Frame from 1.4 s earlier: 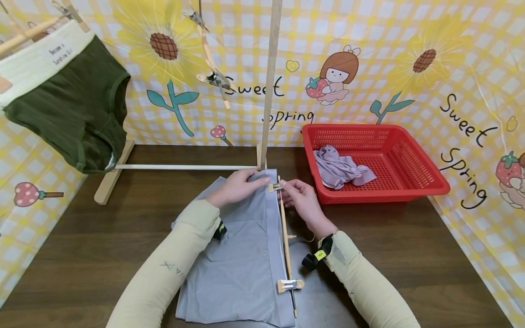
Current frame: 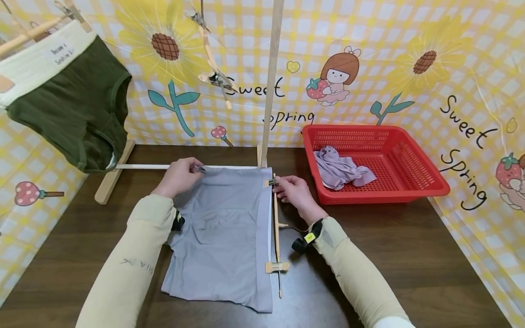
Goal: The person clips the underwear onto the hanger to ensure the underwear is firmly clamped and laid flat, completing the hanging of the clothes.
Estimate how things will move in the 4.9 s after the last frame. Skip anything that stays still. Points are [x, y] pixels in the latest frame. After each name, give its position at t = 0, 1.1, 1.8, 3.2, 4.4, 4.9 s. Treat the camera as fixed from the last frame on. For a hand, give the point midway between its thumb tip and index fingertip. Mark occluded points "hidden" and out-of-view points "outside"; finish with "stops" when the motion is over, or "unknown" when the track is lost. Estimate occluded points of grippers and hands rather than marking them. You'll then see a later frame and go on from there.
left hand: [196, 169] [235, 218] [253, 266] [256, 287] [266, 299] [261, 286]
right hand: [267, 179] [283, 207] [283, 260] [289, 264] [287, 263] [291, 256]

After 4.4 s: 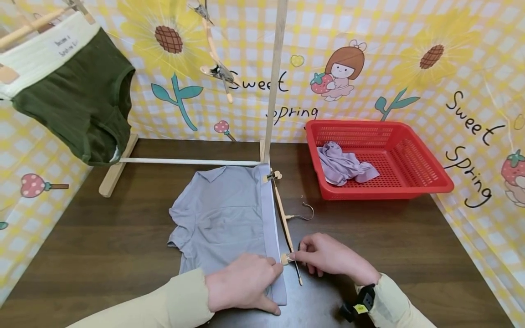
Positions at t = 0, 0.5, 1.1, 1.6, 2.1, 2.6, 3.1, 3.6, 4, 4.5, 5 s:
grey boxer briefs: [226, 228] [225, 224] [224, 222] [225, 223] [224, 222] [224, 222] [225, 222] [223, 218] [223, 218] [224, 212] [222, 210]
wooden clip hanger: [284, 218] [286, 216] [283, 217] [282, 218] [281, 215] [281, 214] [278, 214] [278, 214] [277, 215] [275, 214] [269, 208]
left hand: [268, 293] [263, 280] [262, 270] [258, 268] [260, 274] [266, 266] [269, 265] [270, 230] [277, 215] [271, 215] [264, 206]
right hand: [289, 258] [293, 251] [286, 255] [290, 257] [289, 254] [290, 251] [283, 254] [282, 251] [279, 254] [275, 257] [263, 250]

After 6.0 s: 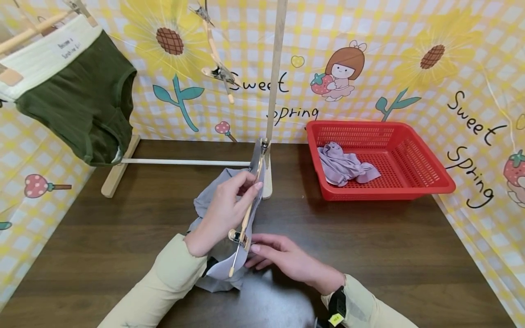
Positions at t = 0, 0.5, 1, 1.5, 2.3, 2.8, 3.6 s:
grey boxer briefs: [228, 241] [227, 219] [219, 220] [202, 212] [188, 211] [169, 190] [144, 126]
wooden clip hanger: [250, 200] [231, 187] [214, 183] [194, 172] [166, 157] [142, 122] [116, 26]
left hand: [252, 186] [231, 176] [214, 173] [193, 165] [160, 149] [135, 116] [109, 19]
right hand: [240, 242] [252, 213] [266, 168] [279, 135] [262, 101] stops

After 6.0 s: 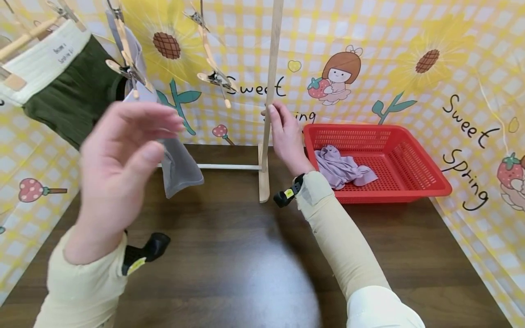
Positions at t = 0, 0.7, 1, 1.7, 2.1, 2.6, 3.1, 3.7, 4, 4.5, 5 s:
lilac boxer briefs: [342, 169] [342, 169] [342, 169] [342, 169] [342, 169] [342, 169] [342, 169] [342, 169] [334, 168] [332, 168] [333, 161]
left hand: [172, 133] [261, 192] [275, 196] [287, 193] [302, 194] [322, 200] [323, 193] stops
right hand: [258, 107] [258, 108] [260, 108] [295, 93] [318, 95] [331, 108] [326, 126] [330, 153] [330, 161] [332, 159] [335, 131]

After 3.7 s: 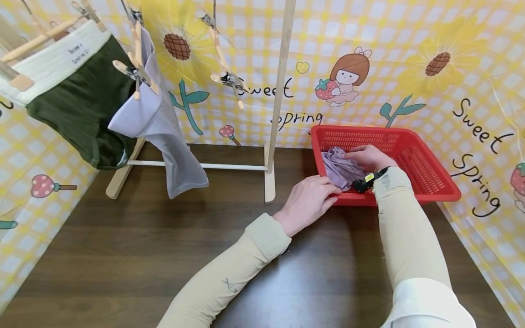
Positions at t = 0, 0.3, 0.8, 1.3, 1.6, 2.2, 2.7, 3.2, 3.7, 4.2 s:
lilac boxer briefs: [340, 168] [341, 168] [339, 167] [341, 157] [341, 146] [334, 126] [329, 149] [302, 177] [284, 197] [286, 201]
left hand: [329, 195] [329, 195] [329, 195] [328, 195] [326, 190] [310, 174] [282, 160] [263, 142] [272, 149] [290, 161]
right hand: [336, 155] [337, 163] [338, 162] [342, 133] [345, 116] [341, 92] [336, 111] [316, 148] [299, 171] [281, 177]

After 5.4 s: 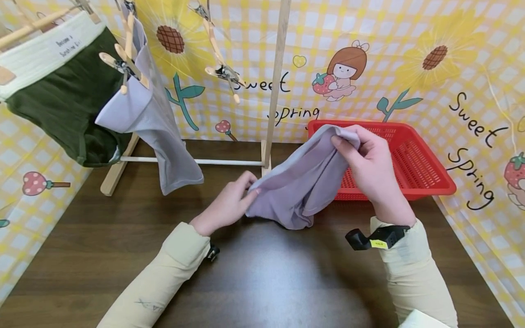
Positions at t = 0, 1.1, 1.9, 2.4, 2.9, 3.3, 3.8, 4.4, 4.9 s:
lilac boxer briefs: [302, 182] [308, 177] [267, 174] [230, 221] [238, 252] [246, 256] [243, 257] [251, 262] [251, 252]
left hand: [251, 189] [228, 163] [181, 125] [189, 93] [247, 160] [272, 171] [242, 177] [220, 191] [214, 173]
right hand: [323, 138] [360, 132] [331, 165] [275, 266] [279, 290] [285, 315] [276, 244] [272, 227] [274, 181]

